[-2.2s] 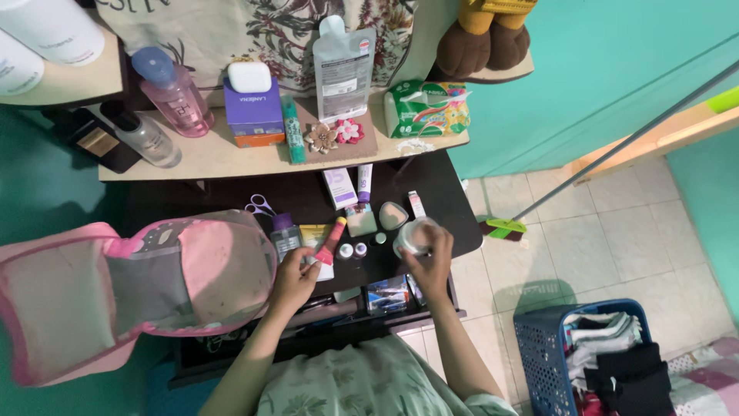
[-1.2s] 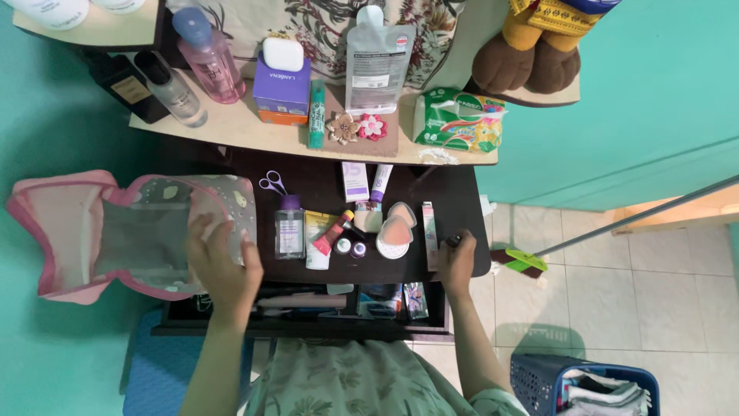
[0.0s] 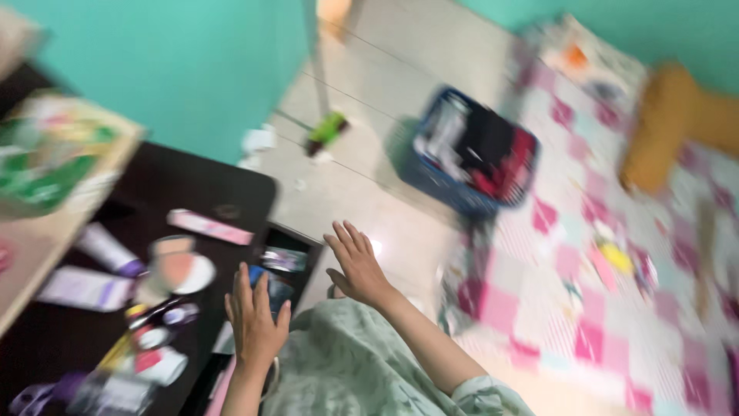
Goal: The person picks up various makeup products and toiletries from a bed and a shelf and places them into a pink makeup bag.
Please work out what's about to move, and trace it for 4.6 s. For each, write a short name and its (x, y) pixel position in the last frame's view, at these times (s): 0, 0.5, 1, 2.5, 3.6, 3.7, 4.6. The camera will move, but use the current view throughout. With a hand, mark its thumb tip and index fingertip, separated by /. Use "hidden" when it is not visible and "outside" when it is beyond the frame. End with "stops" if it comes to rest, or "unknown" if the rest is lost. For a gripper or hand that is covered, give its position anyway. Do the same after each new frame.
white wide-tooth comb: hidden (530, 218) (530, 218) (530, 218) (530, 218) (531, 225) (589, 251)
teal comb: hidden (560, 269) (560, 269) (560, 269) (560, 269) (566, 282) (647, 259)
flat white bottle with pink cap: hidden hidden hidden hidden (593, 274) (594, 276) (686, 276)
left hand: (288, 305)/(263, 273) (354, 270)/(357, 235) (450, 289)/(459, 258) (636, 297)/(643, 273) (556, 257)/(554, 239) (552, 250)/(551, 232) (652, 281)/(649, 273)
right hand: (331, 275)/(326, 237) (406, 271)/(426, 244) (503, 309)/(528, 290) (658, 321)/(673, 308) (587, 289)/(592, 275) (584, 289)/(588, 275) (697, 273)/(678, 260)

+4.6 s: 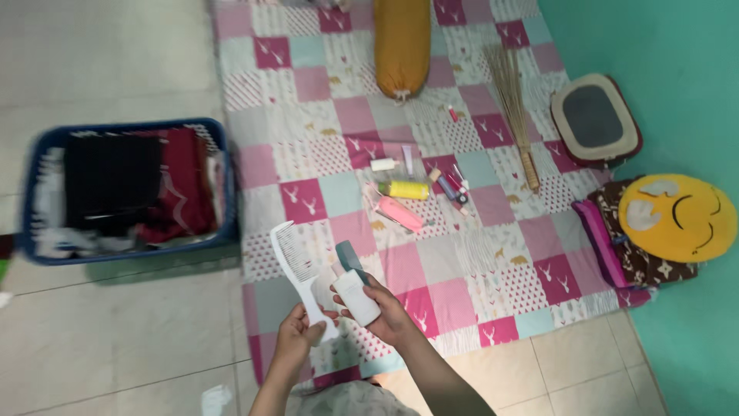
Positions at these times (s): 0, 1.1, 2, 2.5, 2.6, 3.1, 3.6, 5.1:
white wide-tooth comb: (300, 275) outside outside outside outside outside outside hidden
teal comb: (351, 262) outside outside outside outside outside outside hidden
flat white bottle with pink cap: (356, 296) outside outside outside outside outside outside outside
left hand: (323, 321)/(324, 305) outside outside outside outside outside outside outside
right hand: (366, 285)/(351, 270) outside outside outside outside outside outside outside

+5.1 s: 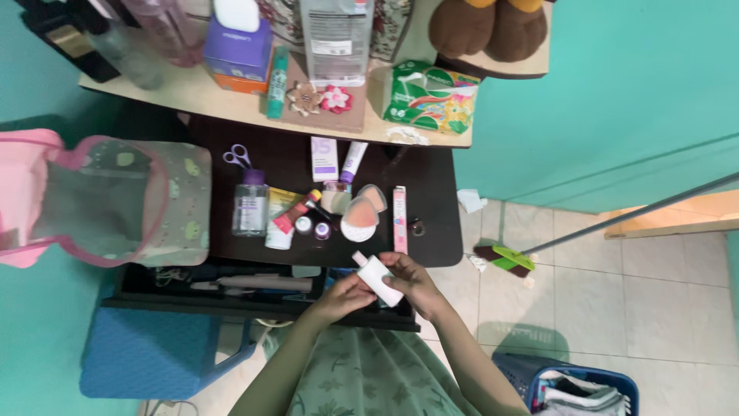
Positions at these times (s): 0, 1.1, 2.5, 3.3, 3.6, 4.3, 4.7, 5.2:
flat white bottle with pink cap: (380, 281) (286, 256) hidden hidden hidden hidden hidden hidden
left hand: (370, 298)/(373, 287) (283, 273)/(273, 255) outside outside outside outside outside outside
right hand: (386, 280)/(381, 259) (346, 291)/(347, 277) outside outside outside outside unknown

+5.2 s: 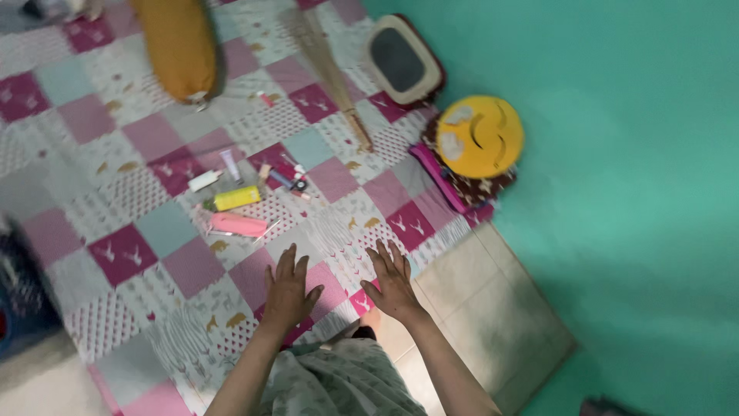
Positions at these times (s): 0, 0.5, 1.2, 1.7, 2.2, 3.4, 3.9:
yellow bottle with green cap: (234, 199) (234, 199) (234, 199) (234, 199) (264, 199) (301, 260) (268, 321)
left hand: (320, 290)/(303, 257) (341, 280)/(314, 261) (289, 254)/(270, 241) (284, 237)/(268, 224) (288, 238)/(272, 227) (295, 270)/(283, 256) (263, 367)/(245, 354)
right hand: (363, 285)/(370, 250) (361, 241)/(354, 212) (323, 212)/(316, 190) (309, 204)/(304, 186) (285, 198)/(275, 176) (318, 270)/(301, 251) (278, 354)/(257, 334)

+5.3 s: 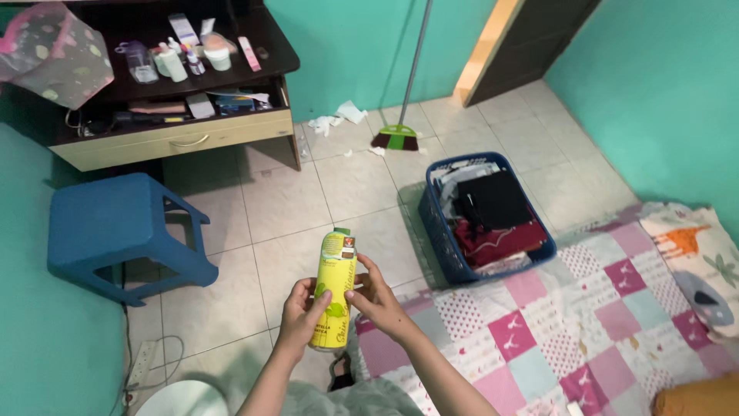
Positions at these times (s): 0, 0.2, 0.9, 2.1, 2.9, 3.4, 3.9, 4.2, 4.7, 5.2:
pink and grey makeup bag: (48, 60) (48, 60) (48, 60) (48, 60) outside outside outside outside outside outside
yellow bottle with green cap: (334, 290) (323, 256) (182, 118) outside outside outside outside outside outside outside
left hand: (329, 291)/(326, 282) (319, 264)/(315, 256) (205, 156)/(199, 149) (152, 52)/(144, 47) (75, 48)/(81, 35) (78, 46)/(82, 47) (81, 43)/(75, 30) (78, 4)/outside (80, 10)/(60, 0) (91, 26)/(67, 20)
right hand: (348, 293)/(356, 253) (337, 262)/(344, 226) (218, 143)/(220, 116) (137, 34)/(143, 2) outside outside (63, 3)/outside (73, 11)/outside outside outside

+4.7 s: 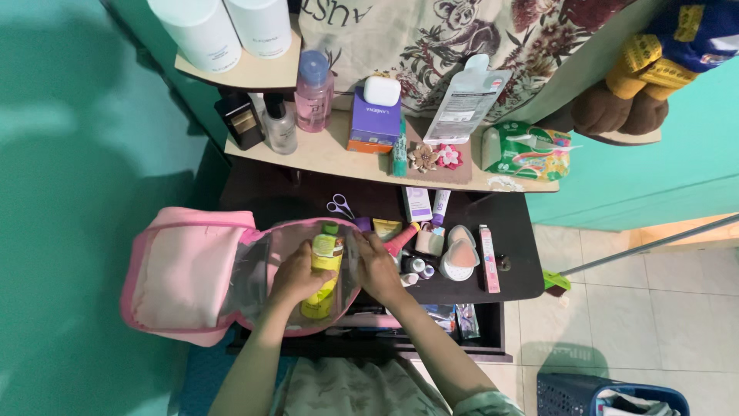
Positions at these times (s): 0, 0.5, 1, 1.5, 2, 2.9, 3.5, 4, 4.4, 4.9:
yellow bottle with green cap: (322, 273) (325, 273) (330, 264) (329, 261) (332, 270) (312, 294) stops
clear bottle with purple cap: (364, 225) (364, 225) (364, 225) (364, 225) (365, 246) (333, 255) (292, 262) (289, 259) (282, 259) (282, 259)
left hand: (334, 275)/(315, 249) (330, 268)/(306, 247) (327, 257)/(304, 246) (330, 254)/(305, 242) (335, 258)/(307, 243) (310, 257)/(314, 251) (295, 265)/(278, 259) (290, 265)/(275, 256) (326, 277)/(311, 255) (368, 311)/(365, 275)
right hand: (360, 257)/(353, 231) (357, 260)/(350, 229) (350, 261)/(342, 229) (361, 268)/(363, 227) (359, 288)/(360, 233) (333, 299)/(346, 231) (328, 300)/(327, 264) (357, 270)/(353, 252) (365, 272)/(367, 246) (371, 252)/(370, 240)

